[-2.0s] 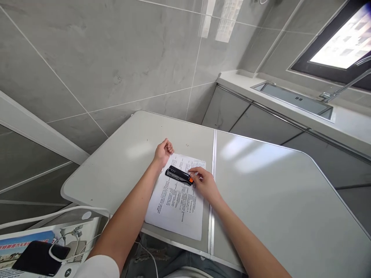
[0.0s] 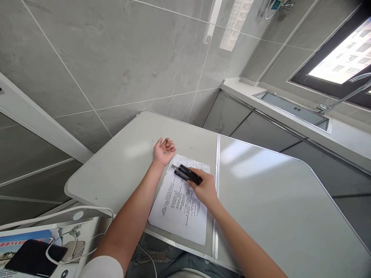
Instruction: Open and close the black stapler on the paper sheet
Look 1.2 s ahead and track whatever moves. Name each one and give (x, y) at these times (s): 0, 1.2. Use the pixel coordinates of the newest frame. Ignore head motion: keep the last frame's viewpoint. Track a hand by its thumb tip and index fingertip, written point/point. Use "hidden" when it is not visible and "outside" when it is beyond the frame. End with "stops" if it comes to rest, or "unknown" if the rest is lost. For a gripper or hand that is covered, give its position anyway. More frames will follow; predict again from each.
black stapler with orange button: (188, 175) (177, 195)
left hand: (163, 137)/(167, 140) (171, 147)/(172, 157)
right hand: (190, 179)/(186, 167) (172, 159)/(170, 156)

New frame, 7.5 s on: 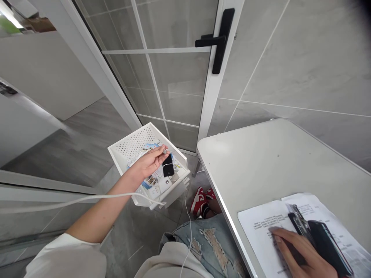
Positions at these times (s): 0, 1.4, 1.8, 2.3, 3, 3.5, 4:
black stapler with orange button: (325, 246) (325, 246) (325, 246) (325, 246) (325, 232) (364, 251) (367, 255)
left hand: (164, 146)/(167, 148) (311, 169)/(311, 167) (312, 173)/(311, 176) (343, 179)/(338, 180) (364, 201)/(357, 199) (367, 226)/(364, 223) (362, 234)/(360, 232)
right hand: (278, 244)/(275, 235) (321, 252)/(313, 246) (317, 253)/(311, 250) (320, 254)/(316, 251) (353, 253)/(367, 242) outside outside

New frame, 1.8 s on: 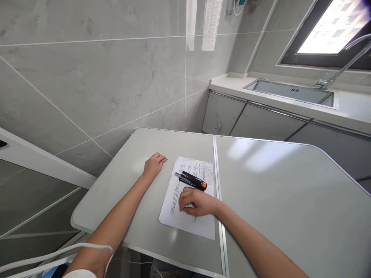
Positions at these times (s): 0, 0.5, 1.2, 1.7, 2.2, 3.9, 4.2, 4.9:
black stapler with orange button: (192, 181) (192, 181) (191, 181) (200, 176) (200, 176) (217, 192) stops
left hand: (164, 159)/(167, 160) (171, 152)/(172, 153) (177, 161)/(179, 158) (185, 171)/(185, 169) (188, 175)/(188, 174) unknown
right hand: (186, 210)/(182, 214) (186, 208)/(182, 212) (194, 187)/(191, 177) (203, 180)/(201, 173) (203, 180)/(201, 174) (210, 170)/(210, 162) (206, 170)/(207, 166) (212, 175)/(209, 177)

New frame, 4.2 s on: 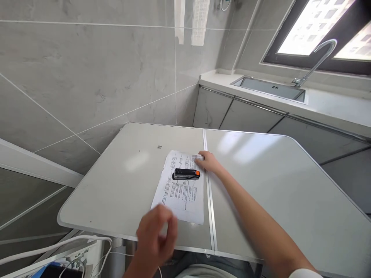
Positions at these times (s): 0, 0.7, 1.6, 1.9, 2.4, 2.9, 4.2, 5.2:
black stapler with orange button: (186, 174) (186, 174) (186, 174) (186, 174) (186, 174) (186, 174) (210, 177) (210, 177)
printed paper sheets: (181, 187) (180, 190) (202, 194) (211, 194) stops
right hand: (196, 161)/(197, 159) (201, 166)/(198, 168) (216, 163)/(216, 169) (223, 163)/(222, 167) (223, 164)/(222, 167) (223, 162)/(221, 162) (227, 171)/(233, 181) (224, 173)/(218, 171)

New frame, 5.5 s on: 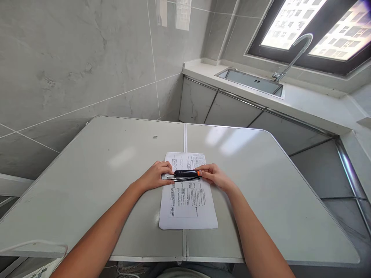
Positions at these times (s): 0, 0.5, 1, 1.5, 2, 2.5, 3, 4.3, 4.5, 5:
black stapler with orange button: (187, 175) (191, 173) (182, 174) (194, 166) (189, 171) (184, 170) (190, 172) stops
small strip of staples: hidden hidden hidden (158, 168) hidden hidden hidden (211, 139) stops
left hand: (174, 183)/(172, 178) (174, 178)/(175, 170) (163, 156)/(173, 158) (161, 159)/(160, 164) (168, 160)/(168, 160) (172, 174)/(176, 169) (159, 142)/(162, 139) (166, 159)/(172, 158) (170, 163)/(172, 161) (173, 168)/(177, 167)
right hand: (198, 172)/(193, 172) (188, 177)/(188, 171) (184, 182)/(174, 182) (195, 169)/(194, 162) (187, 173)/(187, 166) (174, 174)/(167, 174) (211, 145)/(211, 144) (188, 174)/(187, 165) (187, 175)/(186, 168) (187, 175)/(187, 171)

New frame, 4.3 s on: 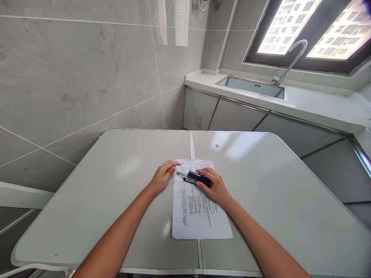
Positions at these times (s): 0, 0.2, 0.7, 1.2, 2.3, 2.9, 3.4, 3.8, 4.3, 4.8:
black stapler with orange button: (198, 178) (197, 179) (196, 180) (198, 182) (221, 175) (219, 172) (218, 173) (218, 172) (223, 167) (188, 189)
printed paper sheets: (199, 200) (199, 200) (199, 200) (199, 200) (192, 193) (191, 192) stops
left hand: (176, 167)/(181, 165) (179, 170)/(182, 169) (183, 175)/(186, 175) (179, 179)/(181, 181) (186, 188)/(189, 175) (186, 189)/(189, 176) (186, 189)/(189, 176) (186, 189)/(189, 176) (185, 189)/(189, 176) (168, 161)/(172, 162)
right hand: (198, 181)/(196, 172) (197, 182)/(195, 175) (197, 182)/(197, 178) (201, 184)/(199, 180) (223, 176)/(217, 170) (222, 172)/(212, 166) (221, 172)/(211, 167) (223, 175)/(209, 168) (229, 170)/(226, 162) (195, 193)/(193, 189)

